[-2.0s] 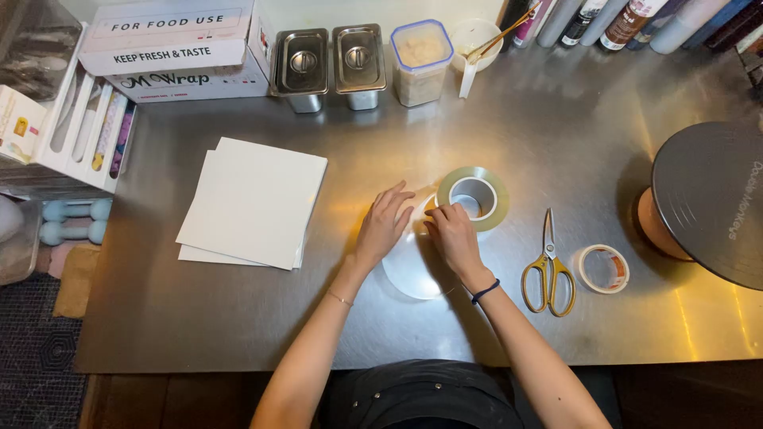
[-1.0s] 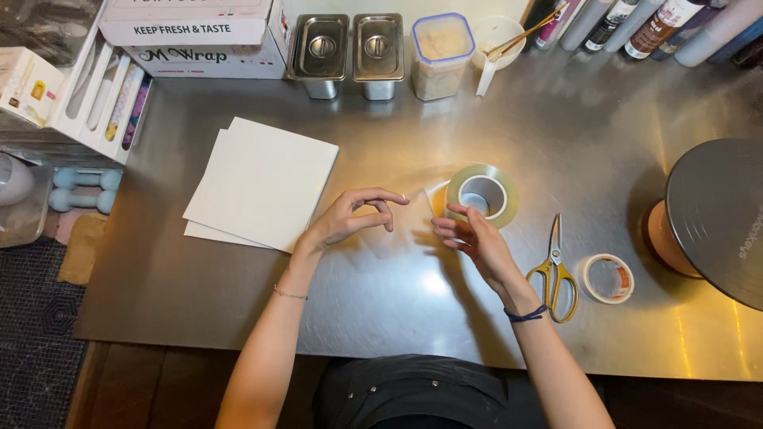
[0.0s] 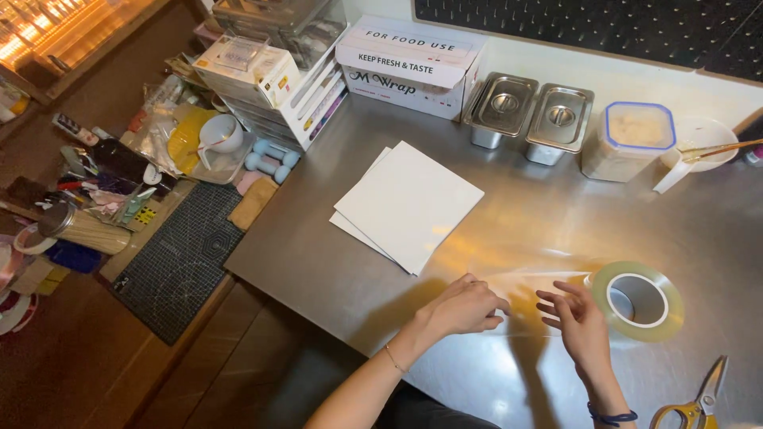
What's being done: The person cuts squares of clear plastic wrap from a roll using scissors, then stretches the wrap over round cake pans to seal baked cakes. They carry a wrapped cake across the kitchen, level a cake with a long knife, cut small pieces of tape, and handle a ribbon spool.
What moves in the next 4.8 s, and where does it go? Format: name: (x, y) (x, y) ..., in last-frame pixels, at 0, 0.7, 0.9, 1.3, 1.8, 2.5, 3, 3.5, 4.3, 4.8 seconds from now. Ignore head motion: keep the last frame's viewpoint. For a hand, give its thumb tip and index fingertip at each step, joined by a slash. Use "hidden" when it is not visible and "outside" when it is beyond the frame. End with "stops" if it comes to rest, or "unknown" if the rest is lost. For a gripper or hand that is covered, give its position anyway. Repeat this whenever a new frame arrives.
yellow-handled scissors: (702, 406) (702, 406) (702, 406) (702, 406) (702, 406) (702, 406) (702, 406) (702, 406) (702, 406) (681, 390)
clear plastic strip: (519, 298) (504, 282) (517, 288) (497, 298) (537, 261) (504, 273) (514, 303) (498, 298) (482, 297) (491, 298)
left hand: (498, 322)/(508, 315) (505, 341)/(511, 324) (515, 345)/(520, 324) (542, 313)/(528, 290) (502, 277)/(521, 270) (518, 331)/(529, 321) (533, 256)/(539, 231) (498, 258)/(508, 248) (491, 258)/(496, 255) (487, 256)/(490, 253)
right hand: (559, 298)/(555, 284) (561, 303)/(570, 297) (575, 312)/(581, 313) (559, 331)/(545, 321) (580, 320)/(565, 306) (541, 310)/(558, 299) (548, 292)/(554, 293) (536, 276)/(543, 275) (530, 274)/(544, 263) (658, 423)/(701, 428)

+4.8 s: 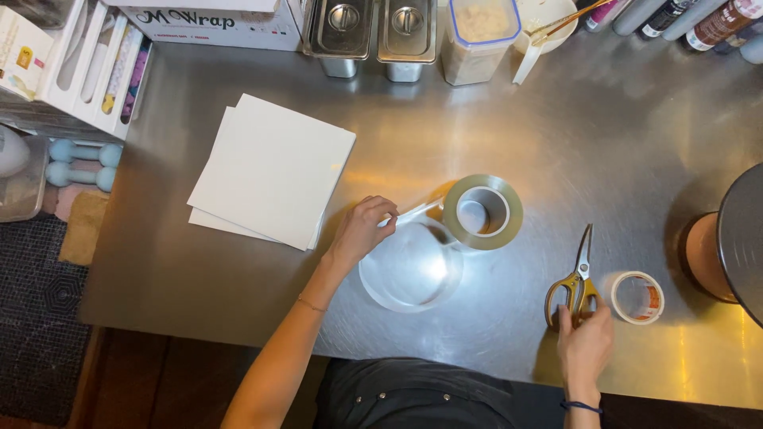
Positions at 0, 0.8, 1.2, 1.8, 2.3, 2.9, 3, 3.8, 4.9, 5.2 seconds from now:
roll of clear plastic film: (482, 212) (482, 212) (482, 212) (482, 212) (482, 212) (482, 212) (482, 212) (482, 212) (482, 212) (493, 235)
yellow-handled scissors: (581, 279) (510, 302) (441, 280) (432, 254) (432, 252) (430, 244) (430, 240) (574, 268) (578, 279) (578, 279)
clear plastic strip: (408, 262) (406, 270) (397, 246) (390, 250) (390, 251) (393, 253) (393, 253) (399, 255) (300, 184) (289, 174)
left hand: (392, 219)/(394, 215) (391, 224)/(393, 217) (391, 208)/(398, 196) (401, 231)/(408, 218) (400, 232)/(407, 218) (403, 241)/(410, 228) (404, 243)/(411, 229) (368, 204)/(361, 197) (287, 155)/(249, 140) (452, 198)/(447, 186)
right hand: (568, 308)/(598, 300) (509, 323)/(504, 302) (459, 283)/(426, 290) (443, 253)/(425, 276) (438, 255)/(426, 265) (436, 246)/(419, 256) (434, 239)/(424, 259) (554, 286)/(584, 269) (528, 244)/(551, 227) (491, 236)/(526, 212)

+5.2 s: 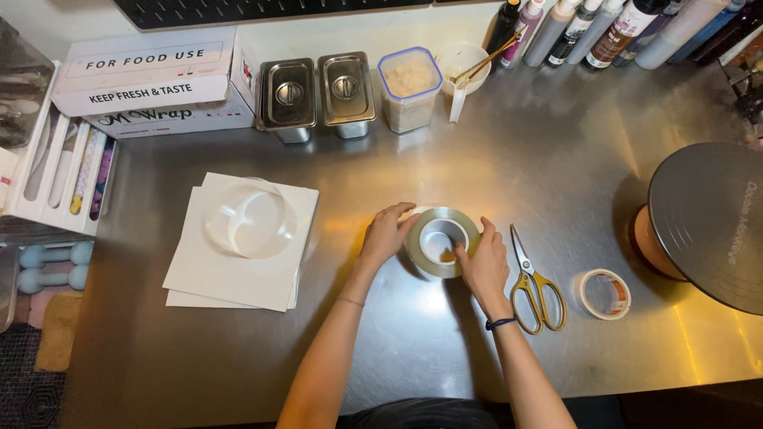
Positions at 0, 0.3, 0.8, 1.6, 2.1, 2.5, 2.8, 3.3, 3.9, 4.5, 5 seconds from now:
roll of clear plastic film: (442, 242) (446, 251) (459, 244) (448, 242) stops
yellow-handled scissors: (529, 275) (529, 275) (529, 275) (529, 275) (529, 275) (529, 275) (529, 275) (519, 272) (464, 304) (384, 285) (380, 270)
clear plastic strip: hidden (394, 224) (284, 267) (389, 276) (383, 284) (381, 287) (377, 285) (376, 285) (371, 288) (364, 276) (360, 275)
left hand: (413, 215)/(408, 204) (371, 225)/(376, 225) (223, 321)/(228, 313) (426, 326)/(430, 346) (389, 228)/(390, 223) (378, 236)/(379, 228) (377, 238)/(377, 232) (373, 237)/(378, 229) (363, 242)/(363, 240) (360, 238)/(367, 226) (368, 257)/(372, 242)
right hand: (456, 246)/(485, 219) (460, 241)/(489, 220) (469, 231)/(500, 216) (439, 279)/(440, 274) (411, 257)/(411, 252) (392, 238)/(396, 236) (400, 238)/(409, 220) (524, 301)/(543, 278) (470, 315)/(455, 308) (406, 286)/(387, 297) (398, 271)/(388, 304)

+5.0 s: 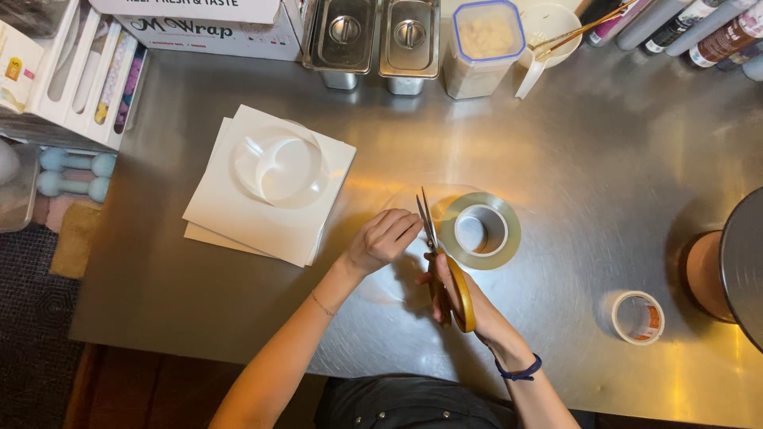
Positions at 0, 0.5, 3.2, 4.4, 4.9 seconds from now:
yellow-handled scissors: (436, 254) (438, 255) outside outside outside
left hand: (409, 234)/(417, 220) (412, 236)/(419, 221) (604, 312)/(602, 301) (741, 304)/(748, 291) unknown
right hand: (444, 255)/(422, 286) (445, 254)/(424, 264) outside outside outside

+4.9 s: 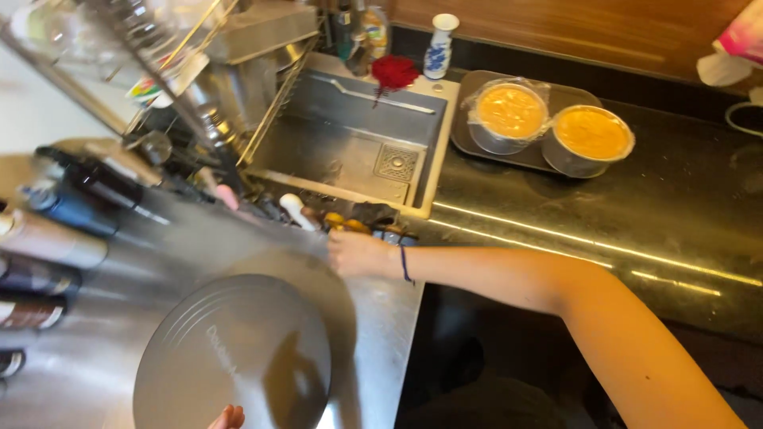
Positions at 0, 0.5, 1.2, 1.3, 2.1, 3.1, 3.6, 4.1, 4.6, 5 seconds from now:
round metal cake pan: (589, 138) (589, 138) (618, 149) (641, 155) (736, 196) (706, 234) (697, 139) (618, 118) (629, 122) (610, 194)
right hand: (346, 260)/(350, 257) (620, 192)/(609, 198) (631, 170)/(625, 180) (649, 181)/(643, 191) (737, 196)/(691, 198) (714, 240)/(673, 240) (735, 131)/(671, 142) (615, 123)/(605, 123) (642, 137)/(645, 133) (617, 211)/(620, 202)

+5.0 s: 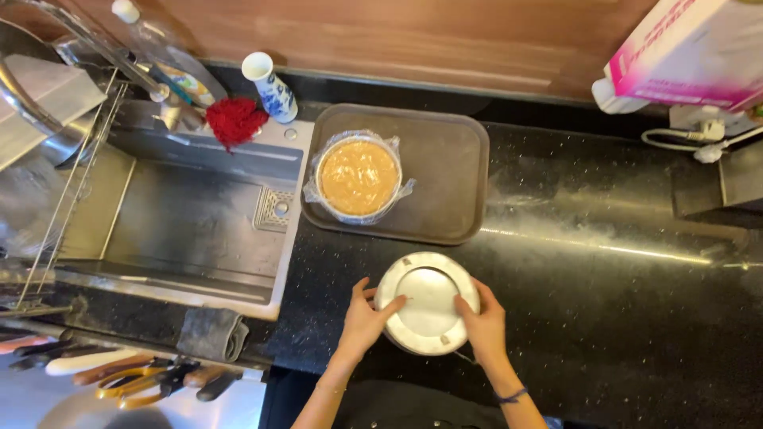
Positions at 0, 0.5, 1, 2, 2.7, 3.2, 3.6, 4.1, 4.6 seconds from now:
round metal cake pan: (426, 303) (402, 287) (470, 221) (424, 176) (424, 178) (425, 180) (429, 179) (431, 172) (492, 162)
round cake pan with loose plastic wrap: (356, 178) (356, 178) (355, 174) (340, 136) stops
left hand: (406, 298)/(367, 275) (384, 286)/(357, 266) (343, 200)/(345, 208) (420, 212)/(422, 200) (434, 218)/(431, 191) (434, 223)/(431, 200) (438, 222)/(435, 196) (454, 215)/(438, 195) (465, 97)/(462, 126)
right hand: (459, 297)/(469, 277) (433, 284)/(444, 263) (501, 231)/(512, 218) (452, 175)/(467, 167) (452, 160)/(461, 151) (457, 160)/(462, 156) (460, 158)/(464, 151) (465, 147)/(473, 136) (540, 160)/(545, 132)

